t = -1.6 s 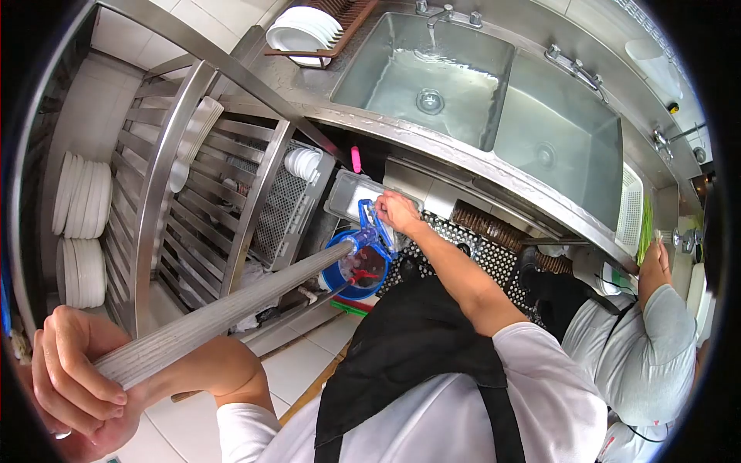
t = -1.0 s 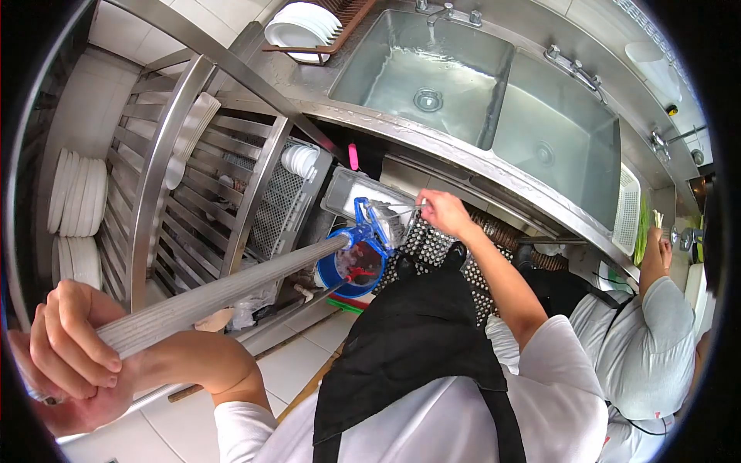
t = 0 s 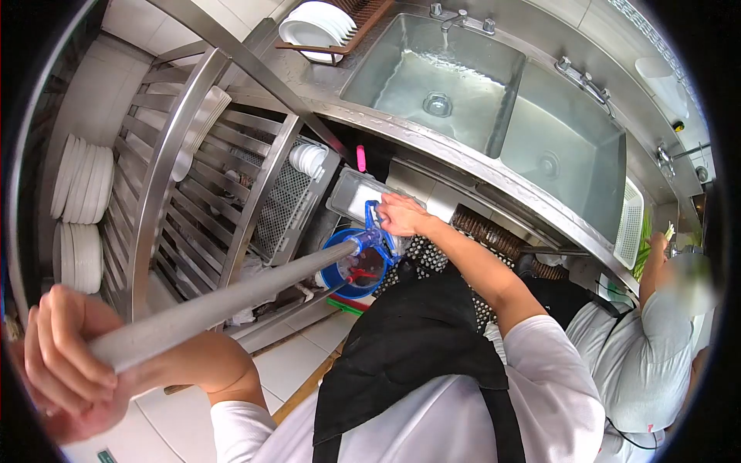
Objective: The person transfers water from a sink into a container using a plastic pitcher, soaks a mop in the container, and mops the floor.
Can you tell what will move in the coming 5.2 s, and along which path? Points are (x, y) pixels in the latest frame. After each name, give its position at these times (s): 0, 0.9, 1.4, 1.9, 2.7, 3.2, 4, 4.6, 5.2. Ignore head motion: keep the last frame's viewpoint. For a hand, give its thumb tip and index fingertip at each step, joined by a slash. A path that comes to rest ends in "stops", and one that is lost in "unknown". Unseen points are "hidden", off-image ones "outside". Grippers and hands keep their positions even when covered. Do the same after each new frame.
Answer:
mop with grey handle and blue fittings: (278, 279) (299, 204) (276, 160) (335, 147) (399, 181) (451, 191) (404, 169) (546, 235) (541, 390)
left hand: (57, 403)/(67, 395) (81, 202)/(120, 217) (341, 158)/(344, 175) (161, 31)/(193, 85) unknown
right hand: (388, 223)/(390, 219) (496, 193)/(495, 186) (551, 198)/(552, 194) (568, 202)/(570, 196) (485, 363)/(486, 363) (505, 356)/(503, 352) (538, 284)/(537, 280) (583, 281)/(583, 268) unknown

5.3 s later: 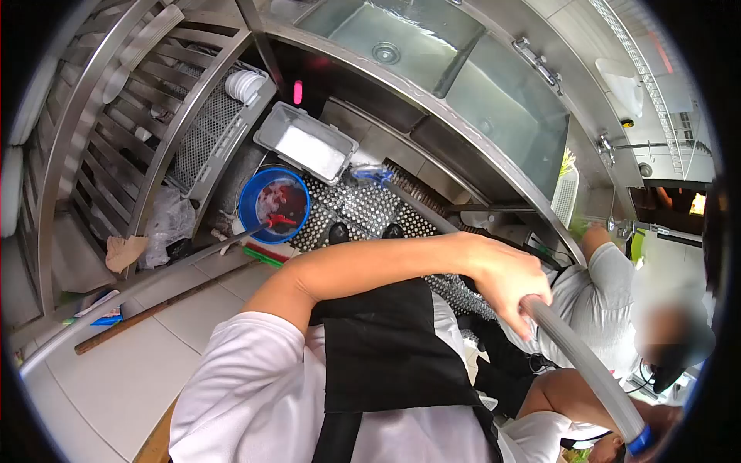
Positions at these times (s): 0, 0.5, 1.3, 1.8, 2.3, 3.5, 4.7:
mop with grey handle and blue fittings: (509, 281) (472, 230) (516, 285) (532, 267) (476, 235) (539, 272) (476, 258)
left hand: (520, 326)/(521, 300) (450, 209)/(440, 207) (481, 263)/(474, 259) (512, 235)/(498, 235) (468, 225)/(452, 223) (516, 240)/(501, 240) (453, 238)/(439, 237)

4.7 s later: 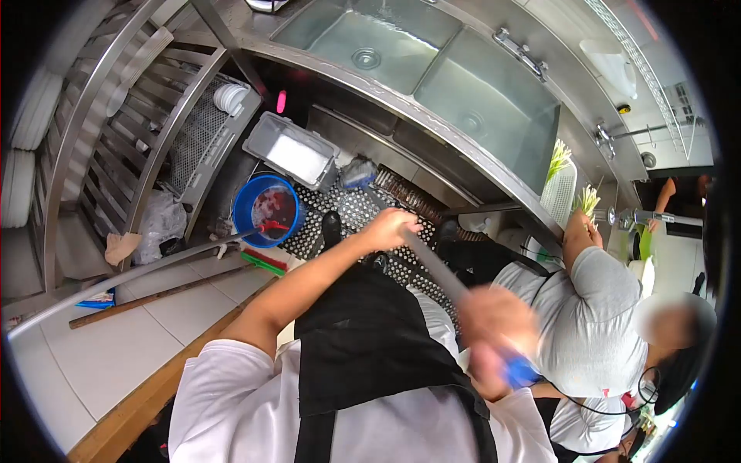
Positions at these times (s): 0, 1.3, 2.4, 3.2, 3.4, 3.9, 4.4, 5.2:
mop with grey handle and blue fittings: (419, 248) (453, 241) (453, 299) (409, 227) (425, 241) (445, 268) (486, 322) (401, 226)
left hand: (415, 233)/(400, 232) (433, 219)/(426, 216) (436, 275)/(428, 274) (413, 208)/(404, 209) (424, 220)/(409, 221) (435, 244)/(421, 245) (467, 282)/(460, 278) (409, 208)/(400, 208)
right hand: (464, 346)/(477, 351) (555, 348)/(542, 350) (507, 395)/(511, 394) (457, 285)/(465, 300) (472, 311)/(482, 323) (510, 409)/(520, 396) outside/(604, 456) (444, 294)/(456, 302)

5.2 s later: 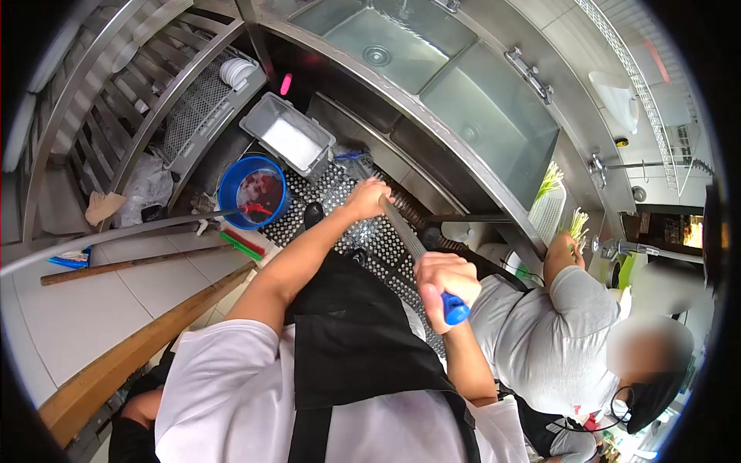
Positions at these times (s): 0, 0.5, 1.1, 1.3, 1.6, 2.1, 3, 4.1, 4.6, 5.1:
mop with grey handle and blue fittings: (394, 216) (423, 211) (386, 109) (376, 117) (385, 131) (369, 131) (370, 179) (388, 223) (446, 327) (362, 13)
left hand: (401, 203)/(391, 203) (418, 207)/(402, 203) (394, 154)/(385, 149) (395, 161)/(377, 154) (383, 161)/(376, 158) (381, 161)/(369, 153) (380, 225)/(365, 215) (388, 217)/(377, 209) (427, 292)/(416, 283) (398, 62)/(375, 74)
right hand: (438, 282)/(448, 293) (521, 297)/(514, 316) (617, 91)/(560, 137) (516, 121)/(504, 187) (443, 107)/(447, 159) (360, 104)/(365, 148) (470, 442)/(585, 386) (411, 328)/(405, 346) outside (560, 139)/(559, 120)

